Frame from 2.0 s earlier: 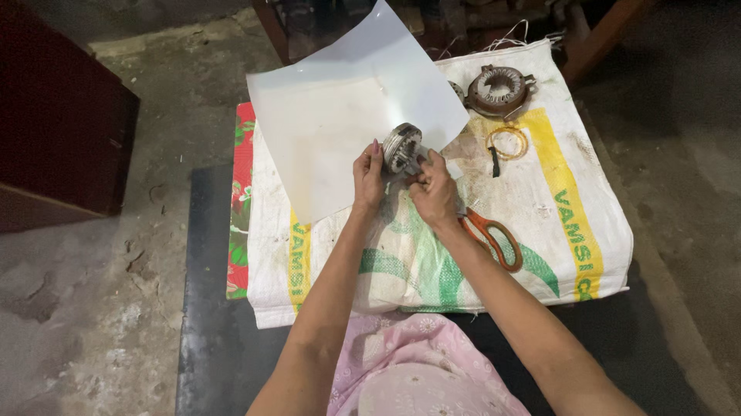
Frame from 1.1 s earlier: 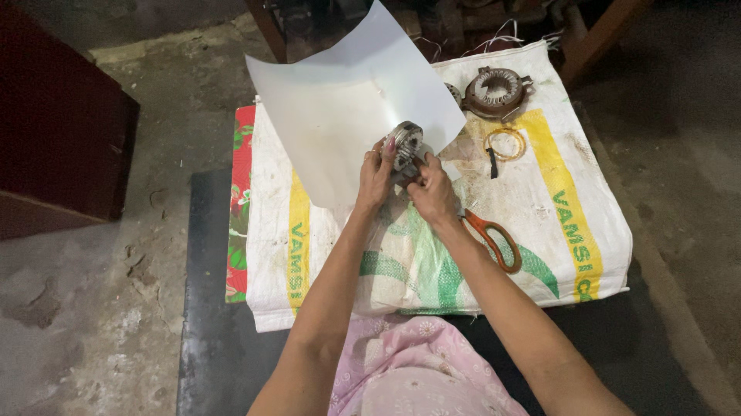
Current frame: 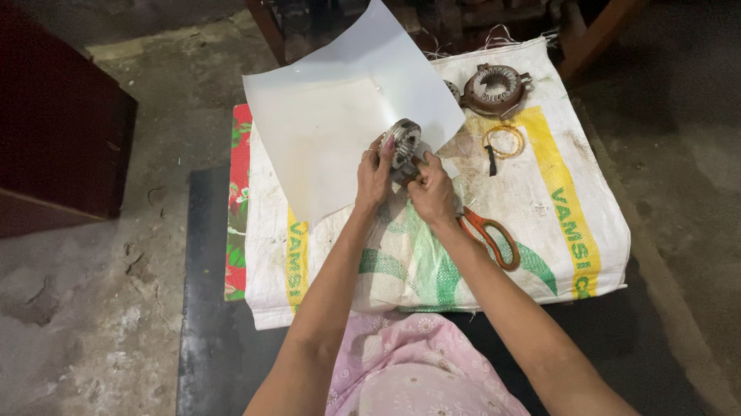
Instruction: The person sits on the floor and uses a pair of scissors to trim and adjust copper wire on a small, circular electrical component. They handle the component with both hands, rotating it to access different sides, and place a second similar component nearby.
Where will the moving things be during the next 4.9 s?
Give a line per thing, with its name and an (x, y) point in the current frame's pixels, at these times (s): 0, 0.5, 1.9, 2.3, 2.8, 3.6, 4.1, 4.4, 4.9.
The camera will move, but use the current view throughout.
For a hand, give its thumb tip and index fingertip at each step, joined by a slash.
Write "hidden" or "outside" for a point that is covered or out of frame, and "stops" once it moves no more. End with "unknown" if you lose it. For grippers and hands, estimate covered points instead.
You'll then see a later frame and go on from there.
left hand: (386, 144)/(382, 135) (389, 142)/(393, 142) (408, 161)/(396, 127) (405, 137)/(387, 122) (416, 117)/(384, 117) (408, 164)/(388, 129) (405, 161)/(397, 151) (403, 163)/(397, 151) (400, 171)/(394, 149)
right hand: (414, 186)/(429, 154) (412, 186)/(425, 153) (424, 153)/(430, 140) (433, 150)/(437, 136) (427, 156)/(433, 139) (423, 157)/(426, 145) (425, 159)/(425, 148) (424, 168)/(422, 157) (420, 163)/(418, 157)

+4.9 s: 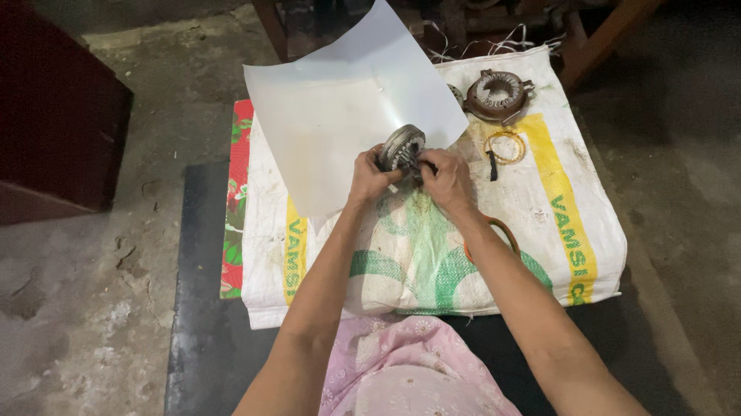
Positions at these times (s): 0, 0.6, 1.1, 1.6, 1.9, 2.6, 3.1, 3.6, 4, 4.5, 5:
orange-handled scissors: (492, 228) (492, 228) (492, 228) (496, 212) (499, 209) (484, 213) (486, 209) (486, 206) (491, 192) (495, 208) (494, 212)
right hand: (423, 165)/(421, 159) (428, 162)/(428, 157) (436, 184)/(442, 166) (440, 176)/(445, 165) (437, 176)/(443, 171) (433, 172)/(433, 172) (431, 169)/(433, 172) (429, 172)/(428, 169) (433, 170)/(430, 168) (435, 168)/(437, 163) (429, 168)/(431, 161)

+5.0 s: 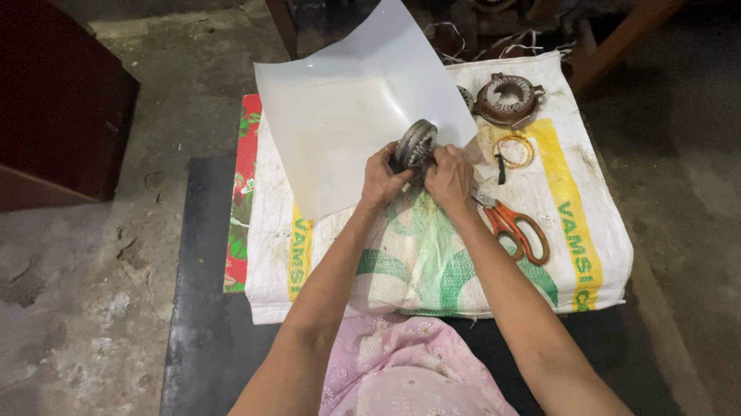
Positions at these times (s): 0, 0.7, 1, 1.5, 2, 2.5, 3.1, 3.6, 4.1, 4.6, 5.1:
left hand: (414, 171)/(404, 141) (409, 170)/(390, 126) (411, 169)/(392, 125) (409, 171)/(396, 130) (415, 170)/(399, 126) (412, 173)/(397, 130) (419, 171)/(397, 133) (418, 170)/(405, 147) (418, 175)/(399, 137) stops
right hand: (435, 167)/(436, 160) (431, 164)/(434, 161) (430, 164)/(432, 160) (429, 166)/(434, 162) (431, 163)/(435, 163) (428, 183)/(432, 166) (423, 191)/(437, 165) (420, 185)/(431, 159) (423, 185)/(437, 155) (422, 185)/(436, 156) (418, 189)/(433, 160)

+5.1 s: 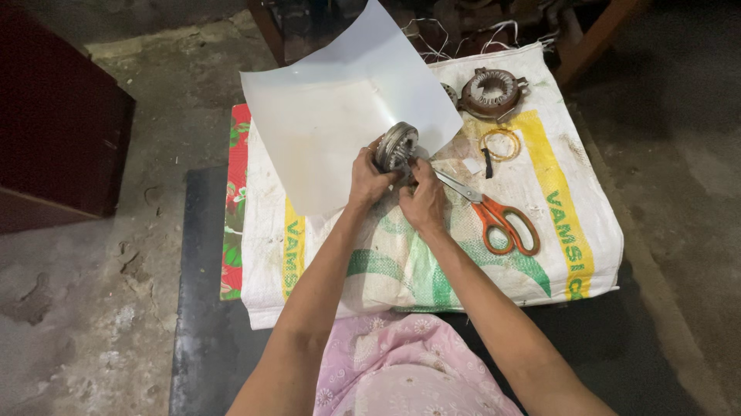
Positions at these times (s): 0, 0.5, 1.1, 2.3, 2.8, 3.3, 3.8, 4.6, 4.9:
left hand: (401, 174)/(384, 136) (400, 174)/(382, 130) (399, 173)/(383, 129) (390, 140)/(390, 123) (390, 140)/(399, 125) (391, 140)/(398, 123) (390, 139)/(392, 119) stops
right hand: (407, 190)/(420, 160) (411, 186)/(422, 158) (408, 186)/(425, 156) (408, 179)/(430, 139) (400, 185)/(425, 135) (399, 186)/(425, 134) (395, 188)/(422, 131) (396, 189)/(426, 130) (395, 191)/(417, 133)

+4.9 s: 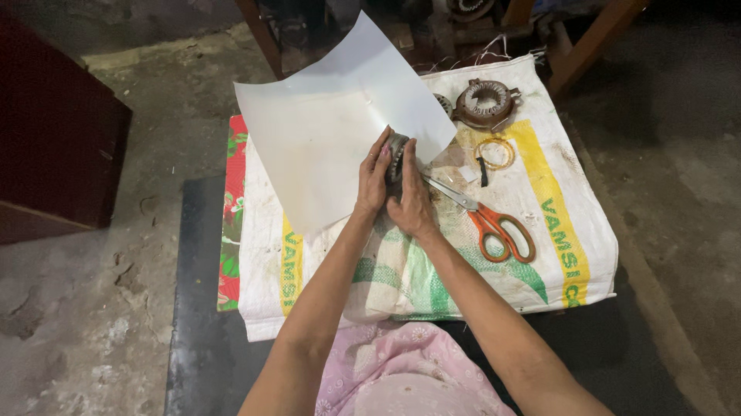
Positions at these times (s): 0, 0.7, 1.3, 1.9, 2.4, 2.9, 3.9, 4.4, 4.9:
small grey metal stator ring: (395, 159) (394, 160) (387, 162) (384, 164) stops
left hand: (388, 151)/(389, 129) (383, 153)/(389, 135) (363, 138)/(376, 136) (361, 142)/(366, 146) (359, 155)/(364, 156) (371, 139)/(364, 161) (358, 195)/(394, 144) (355, 197)/(393, 143) (362, 197)/(391, 146)
right hand: (392, 199)/(413, 143) (415, 190)/(438, 147) (409, 177)/(412, 158) (404, 174)/(409, 161) (413, 172)/(415, 153) (411, 174)/(410, 169) (425, 175)/(421, 168) (413, 180)/(411, 165) (401, 184)/(402, 165)

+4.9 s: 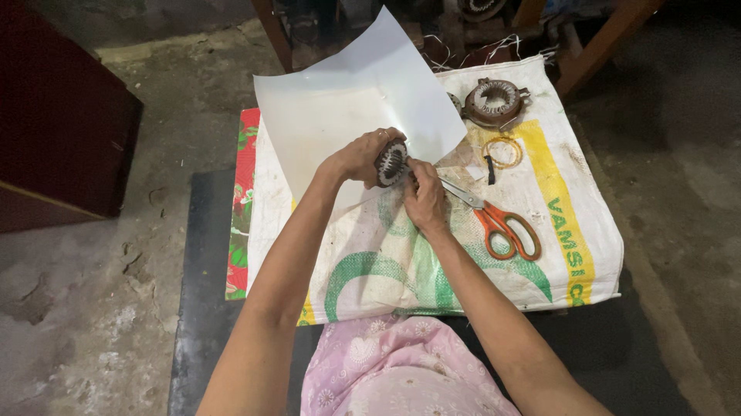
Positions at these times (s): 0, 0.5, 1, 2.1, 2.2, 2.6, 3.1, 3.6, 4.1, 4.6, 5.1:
left hand: (370, 190)/(399, 140) (366, 181)/(411, 144) (399, 195)/(383, 124) (398, 180)/(382, 135) (398, 180)/(383, 136) (397, 181)/(383, 134) (395, 181)/(379, 131) (395, 180)/(378, 136) (395, 179)/(380, 137) (399, 177)/(388, 141) (398, 179)/(373, 136)
right hand: (408, 178)/(410, 159) (415, 171)/(413, 161) (419, 168)/(418, 162) (422, 167)/(423, 166) (422, 170)/(422, 166) (418, 171)/(420, 167) (419, 167)/(421, 164) (420, 166)/(419, 162) (420, 169)/(420, 165) (419, 165)/(422, 171) (433, 177)/(437, 174)

